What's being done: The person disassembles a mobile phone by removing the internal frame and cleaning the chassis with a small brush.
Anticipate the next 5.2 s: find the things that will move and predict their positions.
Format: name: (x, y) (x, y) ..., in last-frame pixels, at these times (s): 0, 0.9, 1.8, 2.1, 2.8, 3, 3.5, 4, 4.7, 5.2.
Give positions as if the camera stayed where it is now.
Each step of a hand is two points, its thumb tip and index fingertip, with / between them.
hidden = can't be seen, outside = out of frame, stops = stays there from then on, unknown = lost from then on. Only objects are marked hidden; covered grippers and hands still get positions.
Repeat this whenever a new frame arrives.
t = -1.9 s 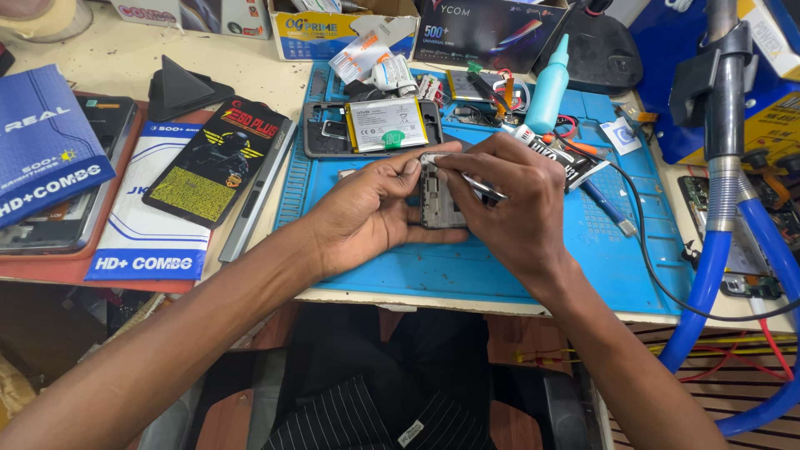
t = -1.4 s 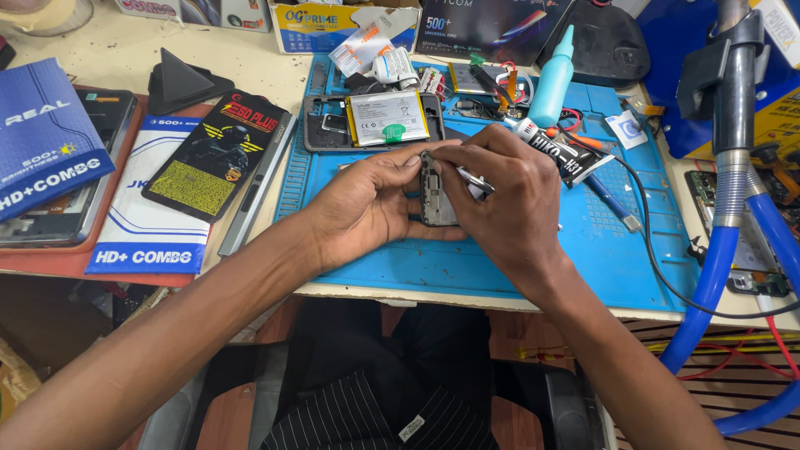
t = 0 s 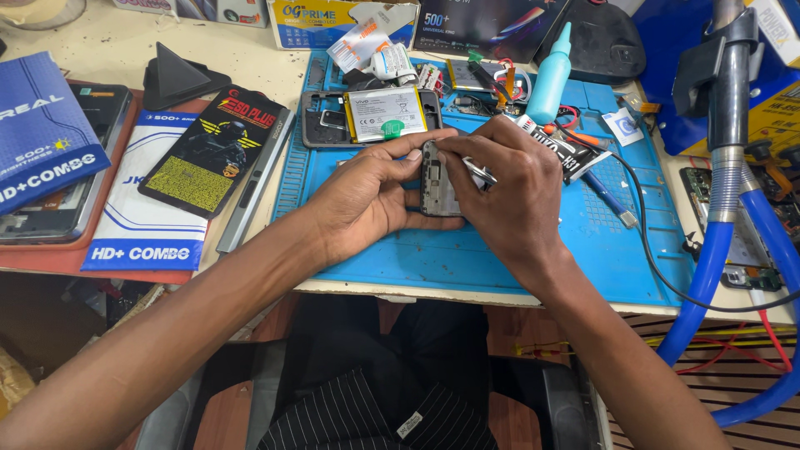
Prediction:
silver and black phone chassis: (448, 183) (489, 183) (459, 181) (459, 178) (488, 167) (469, 176) (457, 202) (455, 204) (446, 199) (446, 198)
thin metal scraping tool: (481, 174) (467, 191) (514, 160) (531, 149) (541, 152) (525, 154) (466, 143) (469, 152) (485, 167) (481, 145)
left hand: (419, 153)/(454, 133) (424, 164)/(454, 136) (427, 161)/(455, 150) (421, 151)/(450, 142) (479, 170)/(457, 100) (443, 134)/(450, 84) (396, 110)/(459, 122) (405, 114)/(466, 129) (415, 102)/(480, 142) (419, 108)/(476, 135)
right hand: (446, 154)/(448, 139) (436, 173)/(432, 155) (477, 220)/(443, 217) (493, 205)/(455, 207) (498, 129)/(498, 116) (478, 135)/(477, 120) (439, 130)/(425, 105) (438, 138)/(426, 114) (451, 157)/(437, 140) (448, 127)/(439, 105)

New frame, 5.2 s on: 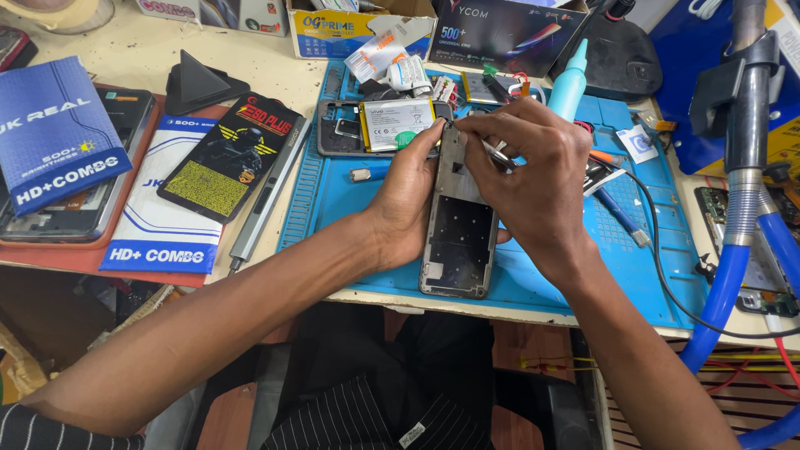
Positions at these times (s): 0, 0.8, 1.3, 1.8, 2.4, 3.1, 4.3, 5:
silver and black phone chassis: (462, 209) (455, 211) (456, 209) (459, 208) (450, 201) (459, 207) (454, 193) (458, 198)
thin metal scraping tool: (501, 157) (485, 177) (506, 168) (501, 155) (484, 190) (504, 157) (488, 258) (498, 157)
left hand: (439, 118)/(496, 147) (437, 118)/(490, 145) (440, 116)/(500, 148) (442, 123)/(494, 147) (435, 123)/(482, 146) (442, 123)/(497, 156) (429, 125)/(489, 127) (429, 116)/(494, 139)
right hand: (468, 138)/(461, 116) (455, 160)/(450, 139) (470, 141)/(465, 124) (469, 133)/(468, 117) (447, 165)/(443, 153) (474, 128)/(470, 111) (431, 230)/(420, 211) (466, 128)/(460, 115)

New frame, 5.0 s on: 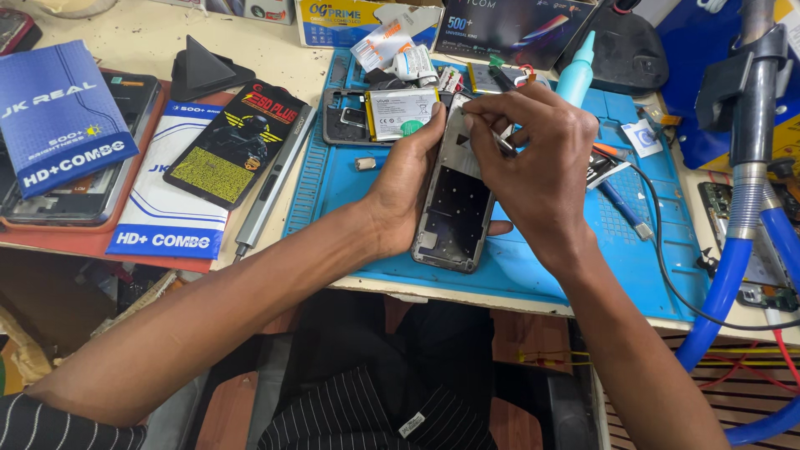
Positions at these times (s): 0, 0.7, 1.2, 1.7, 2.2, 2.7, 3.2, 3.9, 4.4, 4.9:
silver and black phone chassis: (462, 188) (461, 186) (453, 170) (449, 163) (462, 159) (463, 155) (468, 147) (466, 146) (463, 145) (455, 149)
thin metal scraping tool: (505, 146) (503, 137) (475, 236) (483, 240) (504, 188) (490, 190) (482, 193) (480, 191) (473, 200) (482, 247)
left hand: (435, 104)/(500, 129) (441, 103)/(499, 131) (427, 95)/(486, 122) (417, 84)/(480, 114) (444, 98)/(490, 123) (439, 103)/(485, 129) (440, 99)/(485, 122) (440, 100)/(488, 125) (434, 100)/(488, 120) (428, 98)/(485, 116)
right hand: (473, 117)/(468, 103) (472, 106)/(470, 89) (430, 204)/(423, 189) (432, 220)/(425, 208) (454, 160)/(452, 144) (451, 164)/(446, 146) (446, 165)/(443, 147) (447, 164)/(441, 146) (440, 175)/(434, 157) (427, 231)/(416, 215)

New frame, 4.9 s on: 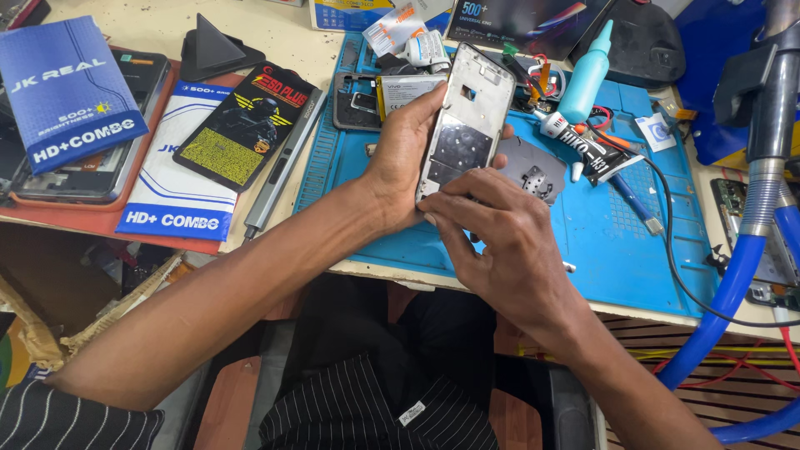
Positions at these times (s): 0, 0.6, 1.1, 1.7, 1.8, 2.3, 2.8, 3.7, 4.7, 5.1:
silver and black phone chassis: (465, 135) (474, 142) (483, 150) (493, 175) (497, 173) (508, 162) (492, 162) (490, 166) (475, 160) (473, 169)
thin metal scraping tool: (490, 235) (513, 213) (563, 156) (563, 115) (579, 140) (548, 151) (526, 135) (524, 159) (521, 162) (509, 162)
left hand: (439, 82)/(497, 102) (454, 91)/(496, 119) (443, 59)/(524, 97) (459, 74)/(536, 130) (471, 76)/(532, 144) (503, 167)/(509, 128) (479, 212)/(482, 122) (477, 216)/(486, 125) (468, 213)/(472, 119) (475, 219)/(479, 133)
right hand: (435, 218)/(424, 201) (461, 199)/(446, 189) (509, 121)/(511, 122) (575, 98)/(576, 31) (547, 126)/(542, 76) (505, 140)/(501, 112) (486, 124)/(481, 101) (485, 146)/(487, 127) (485, 140)/(480, 123) (470, 141)/(466, 125)

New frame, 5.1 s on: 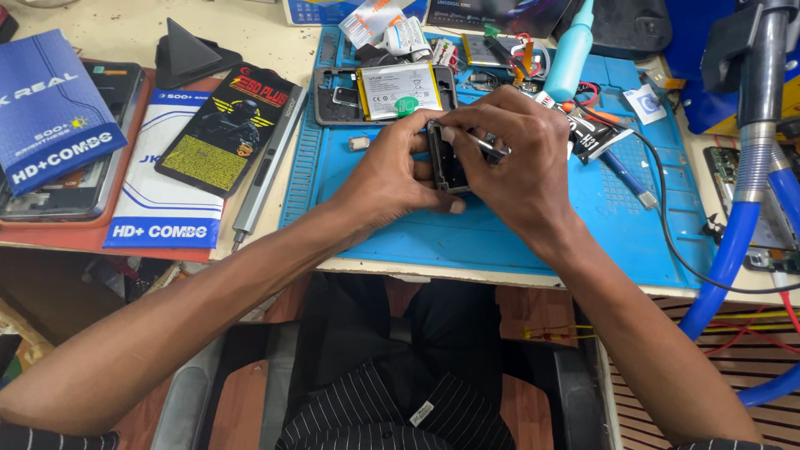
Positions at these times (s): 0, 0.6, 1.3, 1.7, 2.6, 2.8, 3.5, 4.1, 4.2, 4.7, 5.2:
silver and black phone chassis: (458, 159) (449, 158) (454, 158) (454, 157) (453, 156) (456, 156) (460, 149) (460, 149) (462, 150) (461, 149) (478, 152)
thin metal scraping tool: (491, 149) (483, 152) (486, 156) (482, 149) (487, 158) (488, 161) (490, 163) (490, 168) (490, 167) (490, 172) (480, 175)
left hand: (462, 209)/(461, 123) (458, 210)/(459, 122) (453, 205)/(452, 108) (456, 205)/(458, 123) (449, 204)/(464, 138) (450, 202)/(465, 137) (452, 201)/(457, 108) (451, 200)/(456, 104) (451, 198)/(455, 102) stops
right hand: (452, 130)/(446, 115) (449, 133)/(444, 117) (452, 147)/(442, 132) (446, 131)/(441, 114) (451, 142)/(443, 131) (451, 149)/(443, 136) (450, 150)/(445, 138) (449, 156)/(442, 144) (450, 153)/(442, 141) (451, 161)/(444, 149) (447, 161)/(437, 152)

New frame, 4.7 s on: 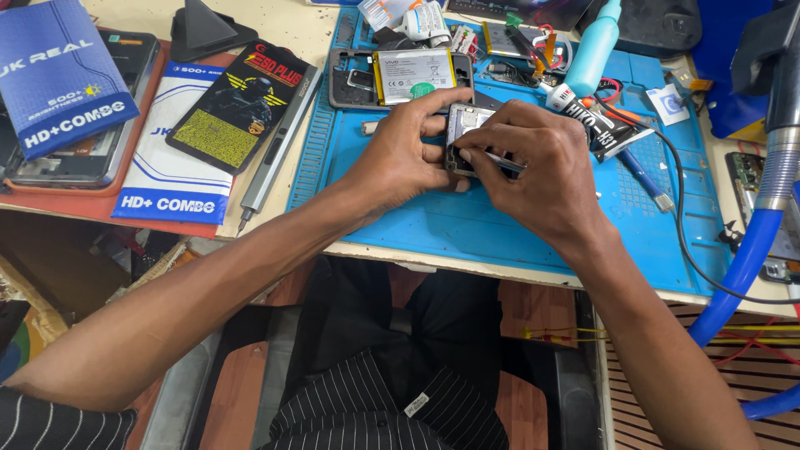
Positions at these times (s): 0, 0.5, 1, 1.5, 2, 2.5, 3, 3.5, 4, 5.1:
silver and black phone chassis: (480, 140) (496, 144) (497, 142) (497, 141) (491, 135) (481, 139) (479, 139) (499, 139) (481, 139) (478, 96)
thin metal scraping tool: (509, 164) (499, 166) (502, 171) (497, 168) (525, 154) (513, 157) (509, 159) (504, 178) (560, 100) (519, 124)
left hand: (464, 186)/(474, 94) (463, 184)/(475, 96) (461, 181)/(476, 90) (462, 182)/(477, 89) (458, 180)/(470, 83) (454, 181)/(467, 82) (458, 181)/(466, 83) (456, 180)/(469, 84) (458, 182)/(481, 94) (437, 32)/(495, 42)
right hand: (469, 151)/(463, 138) (465, 151)/(455, 141) (464, 152)/(458, 142) (463, 153)/(456, 139) (478, 176)/(457, 167) (471, 150)/(464, 139) (465, 148)/(461, 135) (465, 163)/(452, 153) (511, 171)/(471, 167) (461, 124)/(453, 101)

